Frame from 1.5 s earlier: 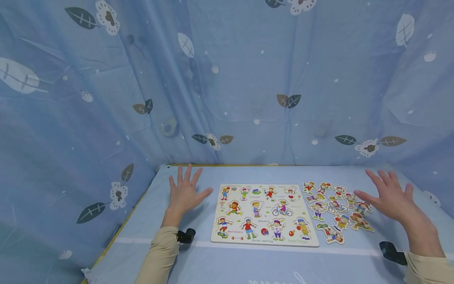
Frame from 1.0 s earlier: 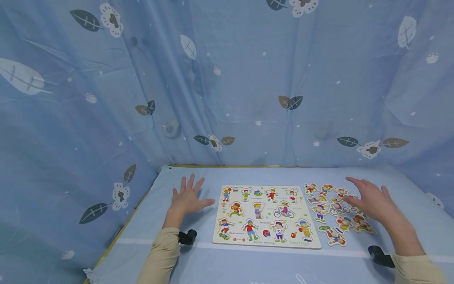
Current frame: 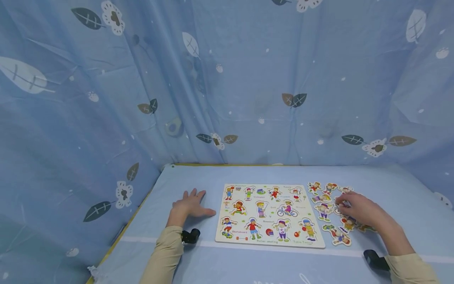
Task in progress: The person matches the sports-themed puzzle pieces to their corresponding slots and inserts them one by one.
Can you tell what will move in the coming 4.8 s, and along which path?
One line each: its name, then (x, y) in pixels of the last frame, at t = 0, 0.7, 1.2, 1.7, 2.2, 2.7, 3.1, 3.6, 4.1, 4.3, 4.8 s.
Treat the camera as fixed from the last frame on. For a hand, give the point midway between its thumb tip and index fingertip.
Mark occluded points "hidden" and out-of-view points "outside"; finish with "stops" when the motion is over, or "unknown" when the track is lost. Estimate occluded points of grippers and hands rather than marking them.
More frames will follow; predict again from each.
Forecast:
cyclist puzzle piece: (343, 207) (342, 208) (342, 206) (331, 203) (304, 202) (291, 208) (289, 209) stops
right hand: (336, 209) (338, 209) (336, 207) (323, 205) (296, 203) (285, 208) (285, 212) (281, 212) (281, 210) (281, 208) (295, 192)

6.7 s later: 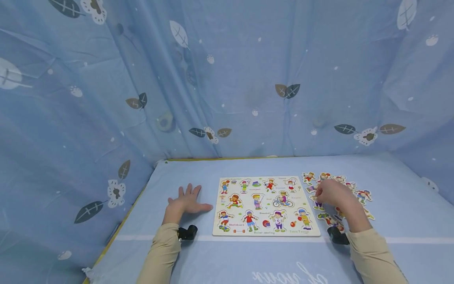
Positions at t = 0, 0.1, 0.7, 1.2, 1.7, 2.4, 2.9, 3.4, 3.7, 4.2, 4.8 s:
baseball player puzzle piece: (319, 201) (319, 201) (319, 201) (318, 198) (298, 203) (280, 220) stops
right hand: (316, 201) (316, 201) (317, 201) (315, 199) (294, 205) (278, 217) (274, 217) (273, 214) (274, 215) (273, 219) (270, 208)

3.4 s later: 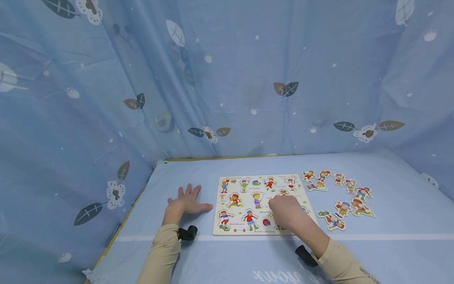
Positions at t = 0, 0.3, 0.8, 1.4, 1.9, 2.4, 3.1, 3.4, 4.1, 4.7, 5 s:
right hand: (273, 213) (274, 214) (274, 218) (270, 207) (282, 186) (309, 174) (313, 188) (315, 188) (317, 184) (313, 180) (311, 179)

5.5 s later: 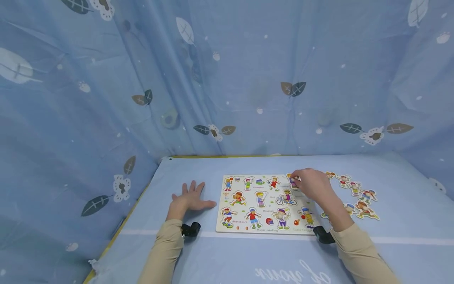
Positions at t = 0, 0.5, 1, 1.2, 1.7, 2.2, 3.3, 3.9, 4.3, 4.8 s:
golfer puzzle piece: (295, 181) (271, 187) (262, 197) stops
right hand: (291, 182) (267, 187) (259, 196) (259, 198) (260, 201) (260, 203) (258, 206) (268, 182) (295, 168) (310, 175)

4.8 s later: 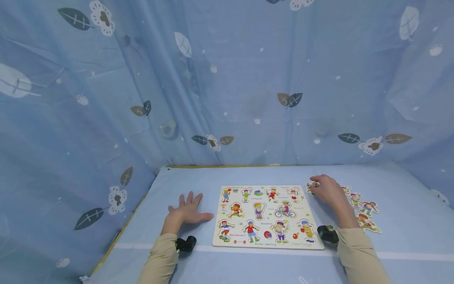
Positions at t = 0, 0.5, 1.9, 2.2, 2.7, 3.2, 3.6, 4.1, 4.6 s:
soccer player puzzle piece: (312, 187) (312, 187) (298, 182) (281, 189) (273, 193) stops
right hand: (309, 185) (311, 189) (295, 183) (279, 189) (270, 194) (269, 197) (269, 197) (272, 187) (287, 177)

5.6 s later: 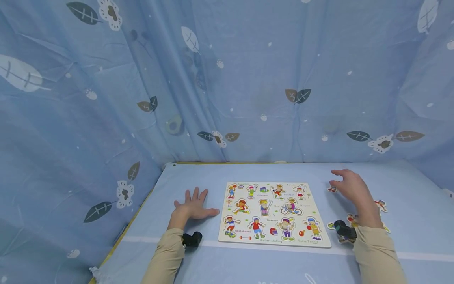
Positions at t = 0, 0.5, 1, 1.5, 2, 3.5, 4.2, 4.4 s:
basketball player puzzle piece: (334, 188) (334, 186) (334, 186) (332, 182) (329, 181) (269, 171) (238, 184) (233, 188)
right hand: (330, 179) (332, 189) (332, 190) (330, 186) (326, 183) (264, 174) (235, 185) (231, 188)

